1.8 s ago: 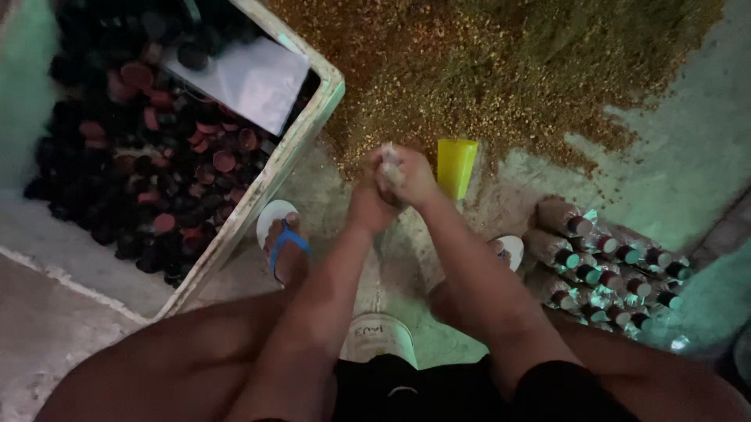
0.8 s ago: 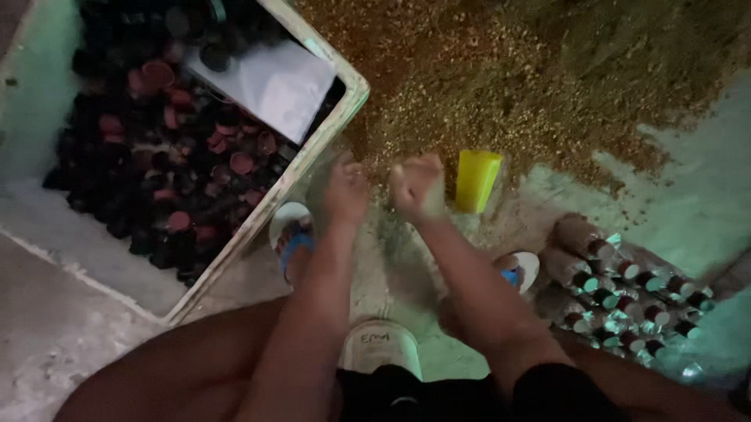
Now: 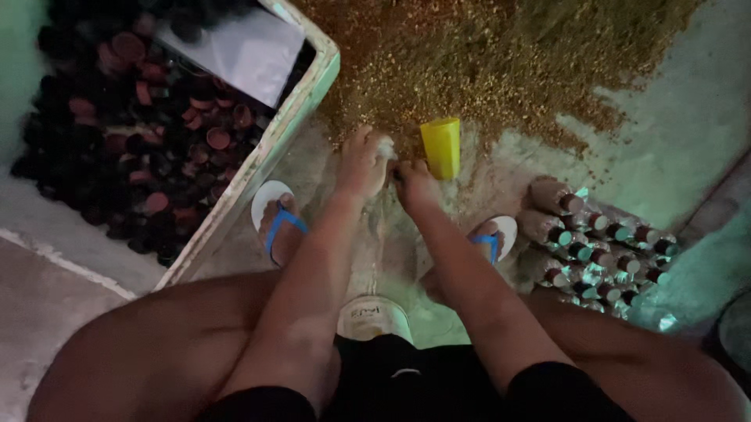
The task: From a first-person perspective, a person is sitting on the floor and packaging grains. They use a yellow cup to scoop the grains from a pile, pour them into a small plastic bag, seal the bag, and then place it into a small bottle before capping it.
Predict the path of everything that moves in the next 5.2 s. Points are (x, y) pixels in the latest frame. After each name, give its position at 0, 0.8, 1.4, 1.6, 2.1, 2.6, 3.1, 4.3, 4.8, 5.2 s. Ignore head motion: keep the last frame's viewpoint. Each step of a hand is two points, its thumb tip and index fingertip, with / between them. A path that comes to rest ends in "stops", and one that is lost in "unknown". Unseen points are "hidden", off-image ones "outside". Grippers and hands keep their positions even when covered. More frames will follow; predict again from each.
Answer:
black plastic neck ring: (397, 175) (395, 151) (390, 156) (386, 155) (384, 156) (386, 156) (381, 157) (382, 164) (382, 166) (387, 160)
left hand: (379, 152)/(387, 140) (394, 159)/(390, 133) (387, 173)/(383, 135) (380, 171)/(383, 131) (390, 162)/(388, 143) (385, 163)/(396, 139) (392, 158)/(380, 120) (389, 142)/(375, 133) (389, 164)/(380, 132) (397, 169)/(392, 138)
right hand: (396, 180)/(401, 163) (386, 157)/(393, 135) (379, 160)/(383, 141) (388, 155)/(400, 158) (389, 178)/(381, 141) (401, 160)/(404, 143) (385, 159)/(391, 158) (386, 163)/(400, 163) (398, 164)/(399, 154) (385, 153)/(405, 161)

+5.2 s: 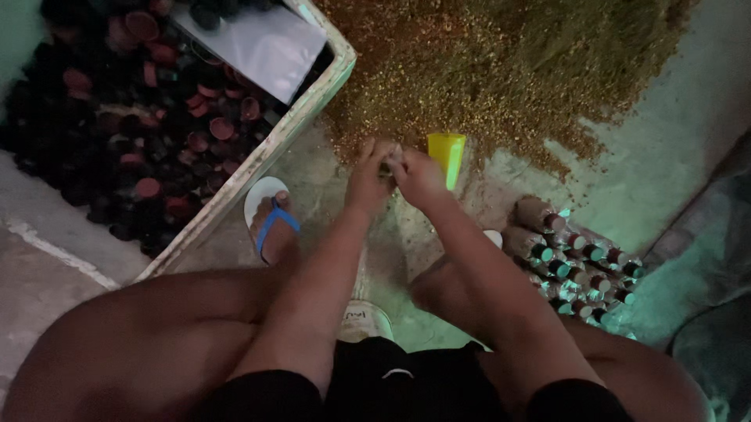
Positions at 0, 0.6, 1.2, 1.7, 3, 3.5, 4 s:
grain-filled plastic bag: (388, 169) (394, 167) (392, 170) (391, 167) (391, 151) (331, 166) (188, 130)
black plastic neck ring: (386, 166) (394, 163) (390, 166) (390, 165) (396, 149) (332, 161) (191, 120)
left hand: (396, 176)/(393, 146) (395, 169)/(401, 142) (395, 170)/(401, 149) (390, 169)/(398, 143) (400, 160)/(393, 133) (356, 180)/(332, 130) (219, 135)/(177, 103)
right hand: (385, 159)/(404, 169) (396, 168)/(408, 170) (394, 166)/(397, 162) (393, 166)/(401, 172) (383, 161)/(397, 131) (332, 190)/(326, 148) (216, 154)/(165, 79)

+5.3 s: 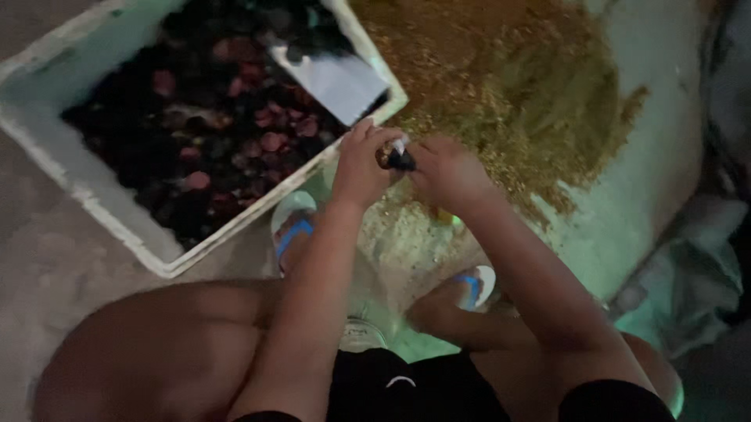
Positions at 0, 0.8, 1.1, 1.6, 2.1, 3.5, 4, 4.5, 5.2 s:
grain-filled plastic bag: (391, 154) (464, 202) (468, 215) (480, 209) (471, 212) (510, 391) (525, 359) (524, 373) (535, 388)
black plastic cap: (405, 162) (477, 210) hidden hidden hidden (519, 398) (531, 363) (530, 379) (542, 394)
left hand: (403, 166)/(400, 135) (465, 223)/(475, 187) (468, 195)/(469, 187) (484, 198)/(479, 174) (482, 208)/(473, 198) (490, 361)/(477, 343) (483, 342)/(471, 326) (470, 350)/(460, 333) (510, 269)/(504, 259)
right hand: (423, 172)/(417, 156) (481, 202)/(461, 180) (469, 214)/(470, 180) (485, 204)/(481, 179) (475, 214)/(480, 197) (519, 389)/(508, 386) (533, 359)/(523, 358) (536, 376)/(524, 368) (433, 303)/(439, 306)

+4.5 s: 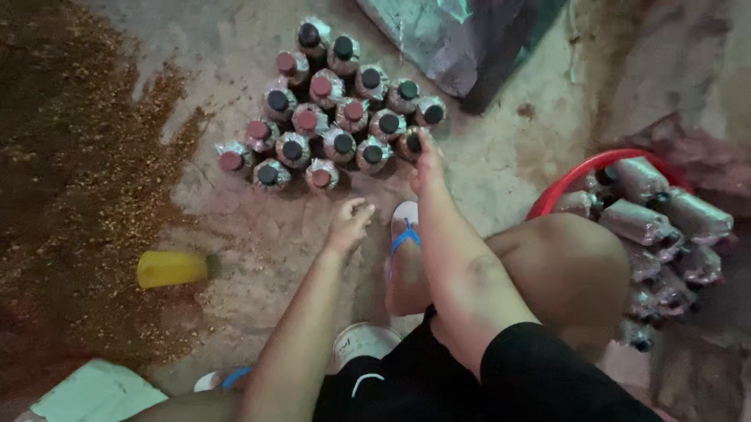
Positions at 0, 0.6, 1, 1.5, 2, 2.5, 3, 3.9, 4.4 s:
grain-filled plastic bag: (412, 144) (435, 131) (435, 131) hidden hidden hidden hidden hidden hidden
black plastic cap: (415, 143) (439, 129) (439, 129) hidden hidden hidden hidden hidden hidden
clear plastic bag: hidden hidden hidden hidden (18, 377) (11, 379) (10, 387) (44, 388) (115, 318)
left hand: (376, 205)/(365, 201) (249, 179)/(244, 175) (182, 200)/(188, 202) (79, 278)/(83, 272) (76, 410)/(75, 405) (82, 405)/(81, 402) (79, 397)/(80, 400) (56, 395)/(6, 413) (100, 354)/(124, 366)
right hand: (423, 126)/(416, 132) (320, 234)/(330, 222) (259, 286)/(266, 271) (195, 335)/(199, 326) (84, 342)/(46, 365) (61, 371)/(30, 356) (51, 379)/(41, 360) (30, 377)/(34, 374) (101, 278)/(97, 252)

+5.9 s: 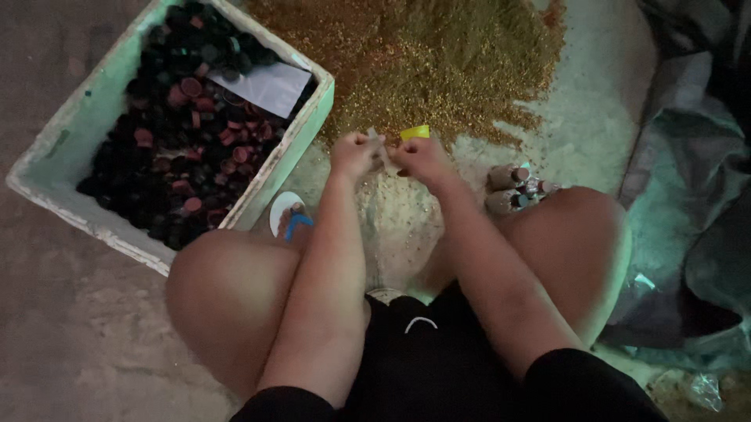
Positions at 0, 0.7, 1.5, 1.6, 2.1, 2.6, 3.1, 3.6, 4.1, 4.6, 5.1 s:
yellow plastic cup: (415, 136) (415, 136) (415, 136) (415, 136) (415, 136) (407, 124) (399, 199) (393, 110) (424, 91) (412, 100) (411, 87)
clear plastic bag: (380, 152) (366, 153) (395, 142) (392, 138) (393, 150) (370, 137) (367, 105) (368, 106) (386, 113) (400, 123) (402, 124)
left hand: (383, 136)/(375, 143) (364, 148)/(356, 143) (395, 155)/(390, 133) (397, 159)/(392, 141) (387, 142)/(389, 151) (359, 130)/(358, 142) (360, 107)/(361, 118) (362, 108)/(363, 113) (376, 114)/(376, 116) (397, 110)/(399, 119) (395, 123)/(403, 115)
right hand: (390, 149)/(395, 155) (370, 163)/(374, 159) (415, 153)/(415, 161) (408, 154)/(409, 160) (405, 136)/(408, 142) (397, 135)/(422, 120) (390, 195)/(408, 195) (380, 112)/(406, 106) (411, 106)/(429, 74) (430, 110)/(406, 78) (428, 97)/(407, 66)

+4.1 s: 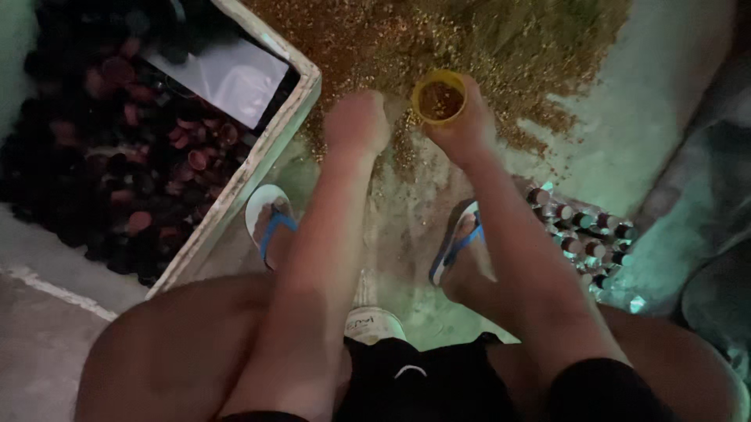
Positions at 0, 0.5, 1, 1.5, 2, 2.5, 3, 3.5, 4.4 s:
yellow plastic cup: (440, 100) (426, 120) (426, 109) (430, 136) (419, 141) (414, 83) (453, 75) (426, 108) (445, 152)
clear plastic bag: (387, 121) (404, 133) (406, 135) (399, 105) (397, 93) (397, 96) (398, 98) (405, 140) (386, 116)
left hand: (374, 122)/(374, 123) (401, 117)/(403, 127) (397, 135)/(410, 123) (393, 112)/(384, 95) (399, 96)/(386, 83) (393, 112)/(393, 93) (392, 106)/(394, 93) (404, 122)/(408, 129) (393, 132)/(386, 125)
right hand: (421, 119)/(449, 78) (445, 128)/(418, 84) (444, 114)/(422, 72) (410, 151)/(430, 121) (399, 155)/(425, 142) (399, 102)/(414, 103) (432, 102)/(464, 64) (439, 112)/(423, 80) (428, 161)/(456, 150)

